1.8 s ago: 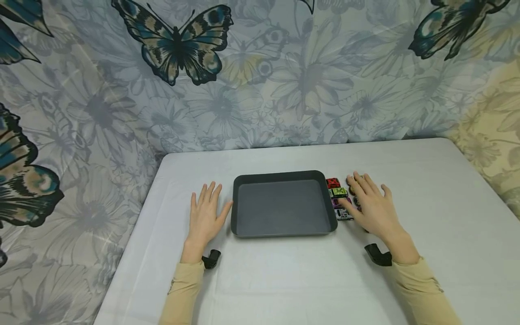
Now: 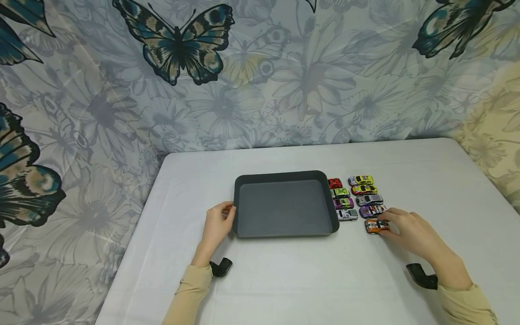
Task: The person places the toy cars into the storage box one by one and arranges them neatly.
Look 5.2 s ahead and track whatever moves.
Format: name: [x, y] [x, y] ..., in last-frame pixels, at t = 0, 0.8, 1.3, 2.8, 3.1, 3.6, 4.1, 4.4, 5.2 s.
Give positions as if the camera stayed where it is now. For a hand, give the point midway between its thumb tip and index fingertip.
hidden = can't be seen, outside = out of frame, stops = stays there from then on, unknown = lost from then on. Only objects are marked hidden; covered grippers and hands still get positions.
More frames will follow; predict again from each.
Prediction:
orange toy car: [377, 226] [376, 225] [372, 219] [329, 190] [319, 188] [306, 185] [296, 184] [289, 182] [274, 181]
right hand: [388, 227] [388, 227] [384, 221] [338, 192] [328, 190] [314, 186] [304, 185] [297, 184] [281, 182]

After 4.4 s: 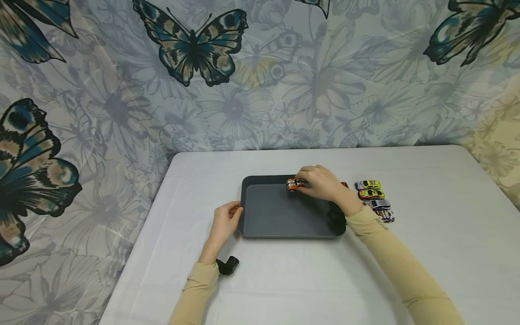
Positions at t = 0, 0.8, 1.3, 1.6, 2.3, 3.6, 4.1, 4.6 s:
orange toy car: [297, 184] [281, 182] [272, 183] [267, 184] [258, 188] stops
right hand: [304, 186] [288, 184] [279, 185] [274, 186] [265, 189] [263, 188] [264, 187] [271, 183]

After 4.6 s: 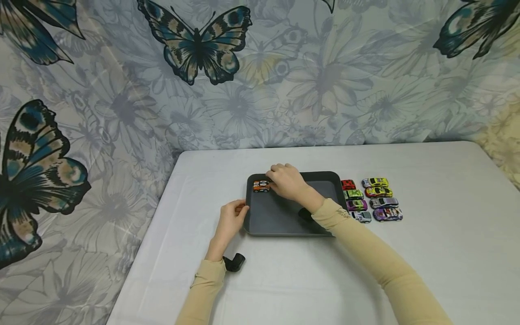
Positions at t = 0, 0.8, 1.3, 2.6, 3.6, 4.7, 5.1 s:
right hand: [276, 182] [301, 176] [320, 176] [378, 198] [400, 213] stops

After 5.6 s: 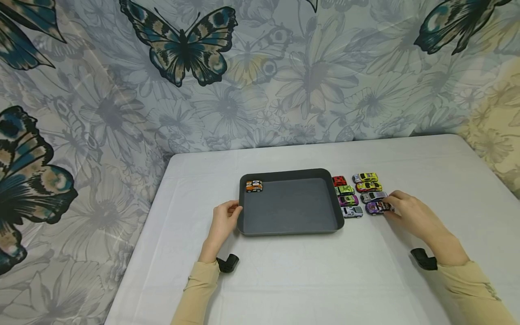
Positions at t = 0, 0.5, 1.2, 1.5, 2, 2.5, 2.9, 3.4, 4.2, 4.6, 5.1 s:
purple toy car: [379, 207] [377, 201] [361, 185] [347, 180] [327, 177] [309, 176] [294, 178] [276, 181] [261, 190] [257, 193] [253, 194]
right hand: [392, 208] [390, 204] [373, 188] [360, 181] [338, 179] [320, 178] [304, 178] [286, 183] [271, 191] [267, 193] [263, 195]

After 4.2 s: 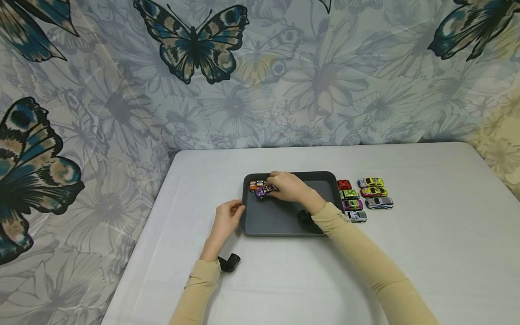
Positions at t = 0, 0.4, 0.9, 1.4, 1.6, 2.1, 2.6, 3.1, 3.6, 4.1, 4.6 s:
right hand: [275, 192] [271, 194] [267, 196] [266, 196] [266, 197] [266, 197] [268, 195] [284, 191] [311, 186] [332, 187] [355, 194]

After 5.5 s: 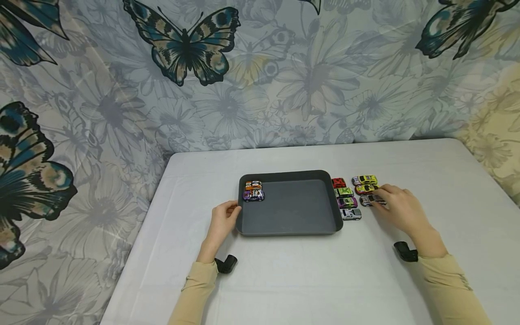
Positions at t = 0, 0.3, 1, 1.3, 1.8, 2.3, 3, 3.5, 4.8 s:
silver toy car: [373, 200] [373, 200] [373, 199] [373, 199] [373, 197] [367, 190] [340, 177] [314, 177] [270, 196]
right hand: [380, 199] [385, 200] [386, 200] [386, 200] [386, 198] [381, 192] [352, 178] [326, 177] [282, 198]

